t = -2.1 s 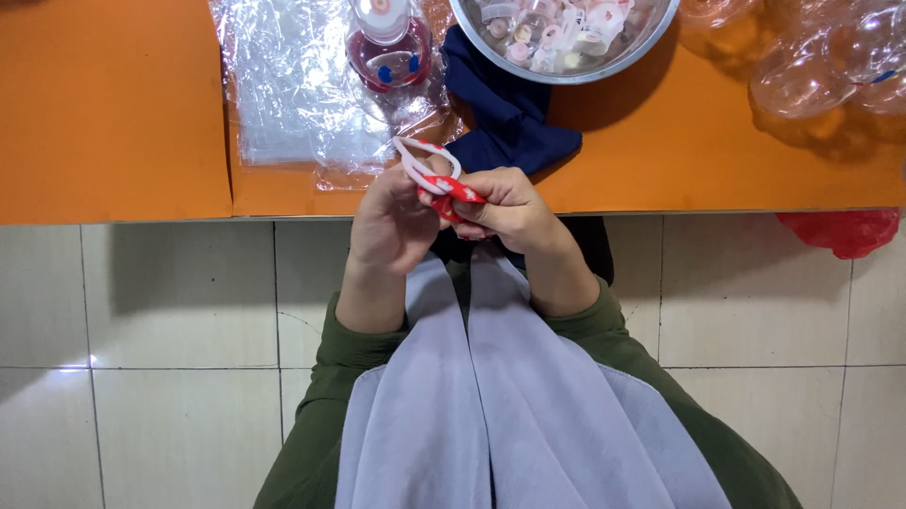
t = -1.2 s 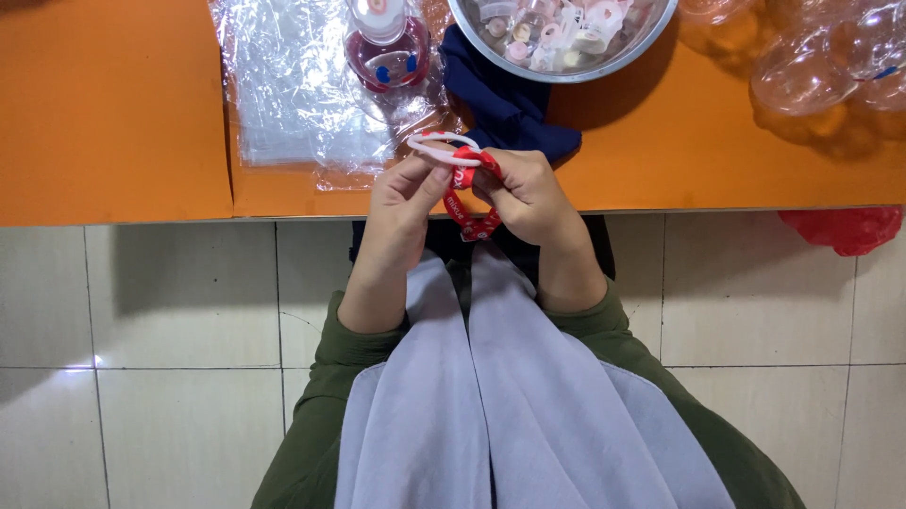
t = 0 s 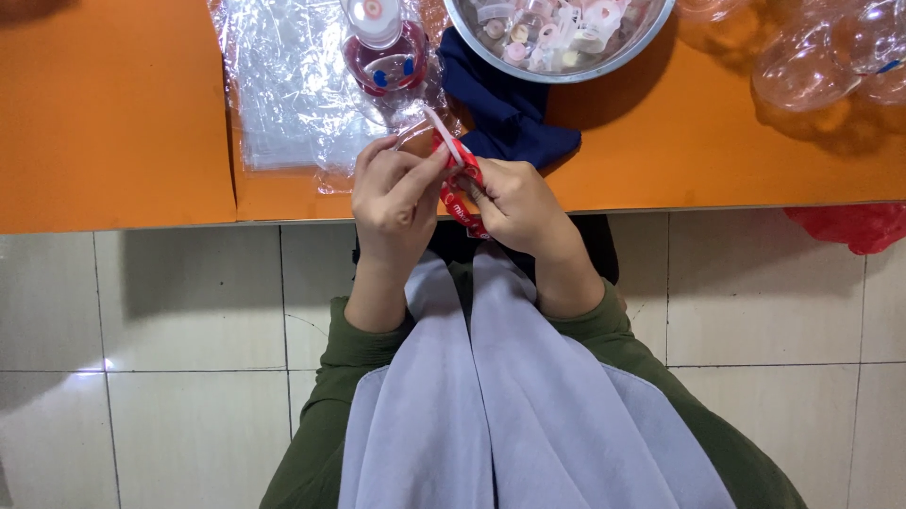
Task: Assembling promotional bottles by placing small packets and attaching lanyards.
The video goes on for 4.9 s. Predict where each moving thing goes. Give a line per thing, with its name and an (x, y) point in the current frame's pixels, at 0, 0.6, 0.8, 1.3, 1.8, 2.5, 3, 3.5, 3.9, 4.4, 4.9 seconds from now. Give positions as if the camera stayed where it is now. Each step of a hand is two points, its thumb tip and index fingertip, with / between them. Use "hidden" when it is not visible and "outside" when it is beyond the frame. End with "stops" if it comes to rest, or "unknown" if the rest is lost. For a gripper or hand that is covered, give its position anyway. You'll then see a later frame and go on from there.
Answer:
red printed lanyard with white ring: (457, 170) (448, 177) (447, 164) (447, 164) (451, 166) (451, 165) (432, 167) (411, 164) (363, 149) (375, 135) (357, 149)
left hand: (446, 157)/(447, 152) (425, 156)/(439, 168) (457, 173)/(442, 156) (447, 160)/(438, 148) (439, 158)/(439, 162) (406, 150)/(460, 129) (461, 187)/(440, 130) (362, 185)/(379, 115) (207, 174)/(206, 109) (181, 170)/(175, 111) (139, 179)/(118, 128)
right hand: (466, 171)/(466, 190) (471, 186)/(466, 200) (479, 176)/(475, 198) (469, 176)/(469, 194) (472, 174)/(472, 192) (483, 164)/(470, 170) (467, 172)/(463, 185) (458, 176)/(462, 164) (523, 154)/(514, 140) (558, 115)/(566, 96) (549, 139)/(549, 110)

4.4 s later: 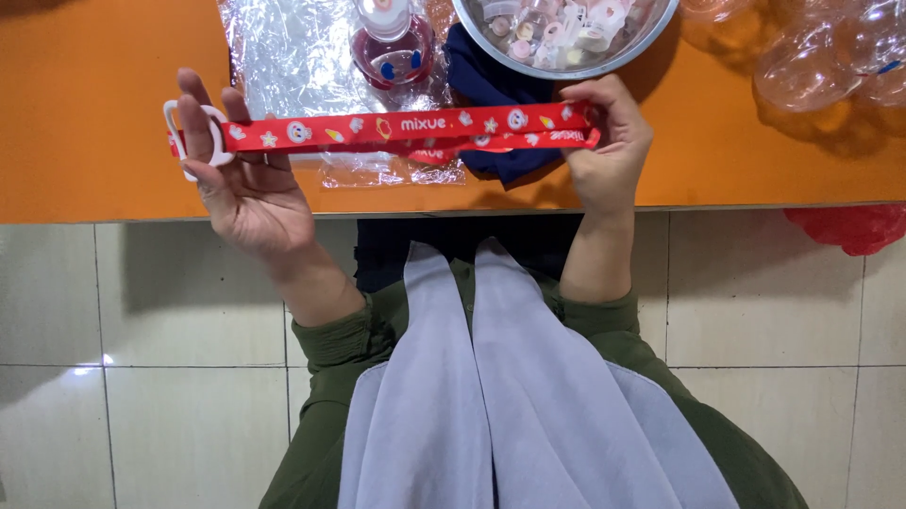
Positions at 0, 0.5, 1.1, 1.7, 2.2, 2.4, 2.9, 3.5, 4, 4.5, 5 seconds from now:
red printed lanyard with white ring: (385, 131) (366, 145) (381, 148) (392, 149) (431, 154) (424, 144) (459, 163) (476, 179) (494, 163) (477, 106) (485, 91)
left hand: (192, 163)/(187, 105) (149, 172)/(130, 121) (202, 177)/(132, 134) (181, 164)/(175, 113) (238, 151)/(262, 150) (241, 143)/(257, 122) (442, 157)/(457, 135) (469, 267)/(464, 95) (454, 263)/(491, 193) (475, 187)/(501, 207) (472, 164)/(498, 184)
right hand: (566, 114)/(574, 95) (556, 137)/(557, 109) (561, 154)/(575, 119) (580, 144)/(587, 114) (615, 102)/(634, 102) (614, 108)/(612, 114) (475, 164)/(471, 143) (514, 178)/(518, 174) (530, 156)/(532, 154) (529, 55)/(524, 58) (540, 31)/(539, 26)

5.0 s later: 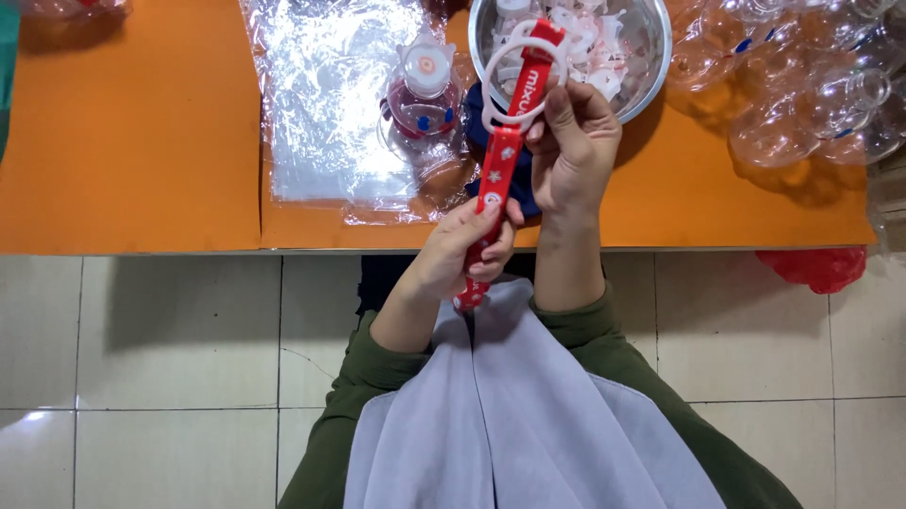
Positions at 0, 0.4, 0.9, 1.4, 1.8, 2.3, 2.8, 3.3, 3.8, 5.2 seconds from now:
red printed lanyard with white ring: (507, 144) (511, 143) (487, 178) (476, 189) (493, 183) (457, 190) (454, 197) (500, 185) (519, 170) (562, 123)
left hand: (495, 207)/(517, 224) (489, 193)/(510, 203) (439, 173)/(489, 161) (472, 189)/(469, 147) (497, 206)/(510, 193) (425, 147)/(451, 145) (410, 167)/(477, 165) (504, 207)/(516, 214) (506, 224)/(514, 233) (450, 205)/(445, 188)
right hand: (557, 98)/(553, 94) (558, 109)/(559, 101) (519, 149)/(521, 137) (512, 157)/(510, 116) (521, 138)/(514, 140) (467, 200)/(466, 185) (483, 194)/(472, 152) (510, 136)/(507, 146) (549, 121)/(546, 129) (618, 97)/(605, 85)

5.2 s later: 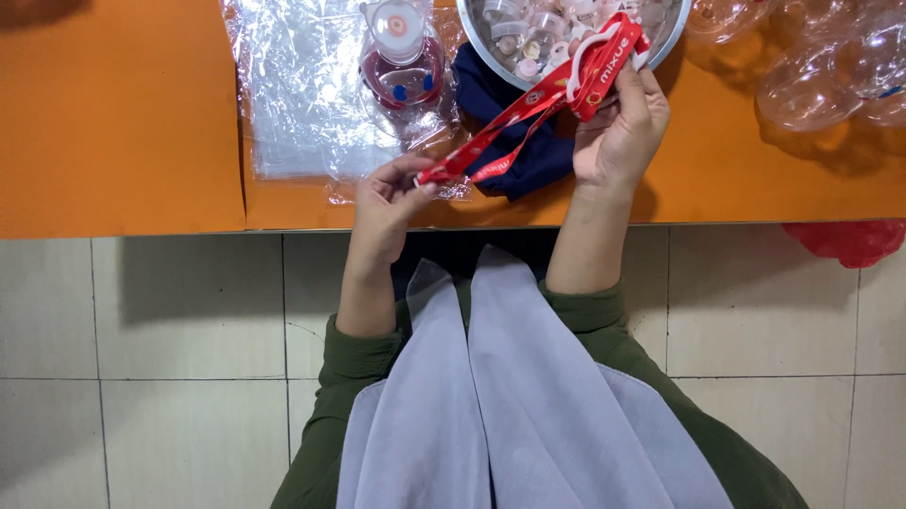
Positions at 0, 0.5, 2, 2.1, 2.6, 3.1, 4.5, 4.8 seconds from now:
red printed lanyard with white ring: (559, 92) (527, 112) (513, 131) (506, 131) (459, 146) (458, 143) (459, 136) (444, 127)
left hand: (436, 188)/(431, 169) (471, 200)/(454, 126) (498, 202)/(503, 220) (492, 195)/(499, 207) (435, 175)/(472, 185) (460, 180)/(469, 185) (458, 163)/(443, 133) (443, 154)/(427, 128)
right hand: (624, 60)/(610, 45) (567, 88)/(554, 79) (548, 83)/(542, 69) (539, 93)/(535, 82) (466, 138)/(458, 126) (482, 146)/(484, 79) (482, 133)/(483, 97) (483, 161)/(477, 139)

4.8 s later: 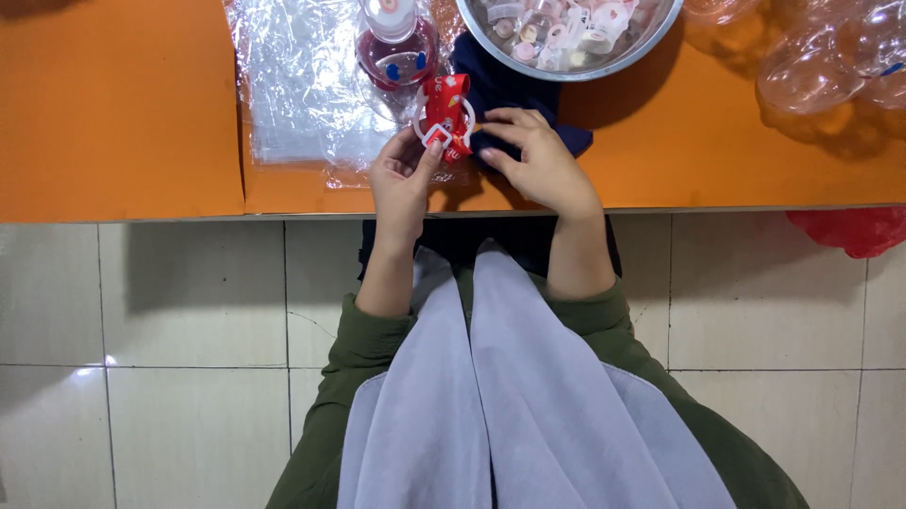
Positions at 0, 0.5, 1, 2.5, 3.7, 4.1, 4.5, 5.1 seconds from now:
red printed lanyard with white ring: (444, 117) (469, 117) (495, 103) (467, 117) (471, 140) stops
navy blue cloth: (512, 105) (576, 114) (633, 106) (587, 147) stops
clear bottle with red collar and white cap: (396, 52) (396, 52) (396, 52) (396, 52) (526, 55) (517, 61) (419, 83) (410, 70)
clear plastic bag: hidden hidden hidden hidden (325, 61) (319, 64) (304, 76) (347, 99)
left hand: (443, 144)/(428, 119) (464, 142)/(450, 119) (493, 119)/(472, 109) (379, 119)/(339, 86) (386, 131)/(387, 130) (322, 137)/(330, 132) (277, 146)/(276, 146) (279, 152)/(293, 162)
right hand: (484, 153)/(478, 130) (564, 148)/(559, 144) (555, 123)/(552, 111) (467, 112)/(480, 60) (510, 80)/(601, 8) (505, 94)/(575, 24) (398, 122)/(452, 34) (416, 112)/(478, 20)

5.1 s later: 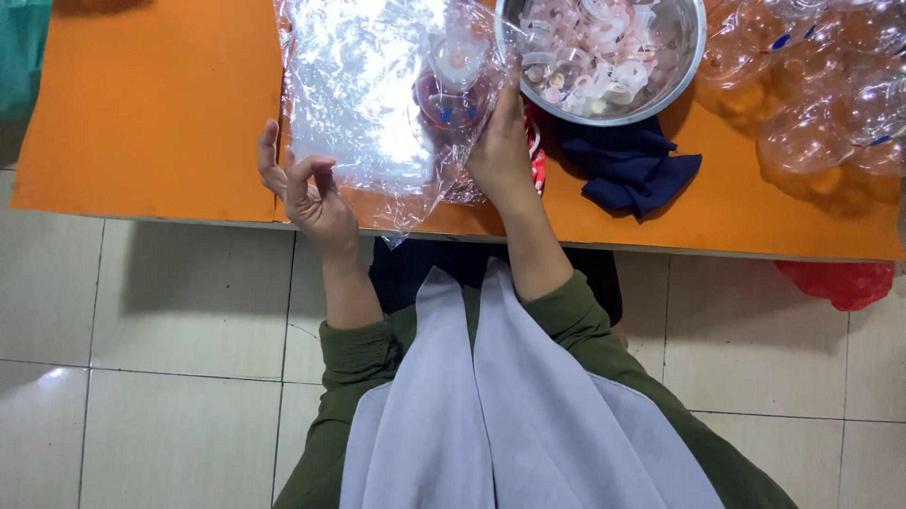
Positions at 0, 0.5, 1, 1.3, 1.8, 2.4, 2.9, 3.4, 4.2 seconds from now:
clear plastic bag: (394, 113) (433, 151) (478, 192) (521, 153) (495, 152) (367, 114) (388, 117) (383, 122) (371, 137)
left hand: (323, 156)/(336, 166) (338, 176)/(359, 189) (377, 182)/(400, 189) (380, 185)/(359, 128) (354, 152)/(369, 161) (224, 128)/(209, 108) (463, 230)/(404, 187) (384, 212)/(361, 169) (355, 209)/(358, 168)
right hand: (449, 132)/(518, 56) (605, 109)/(600, 61) (552, 206)/(558, 125) (576, 176)/(584, 115) (614, 134)/(575, 99) (538, 146)/(541, 135) (462, 147)/(459, 132) (457, 163)/(441, 150) (400, 154)/(379, 158)

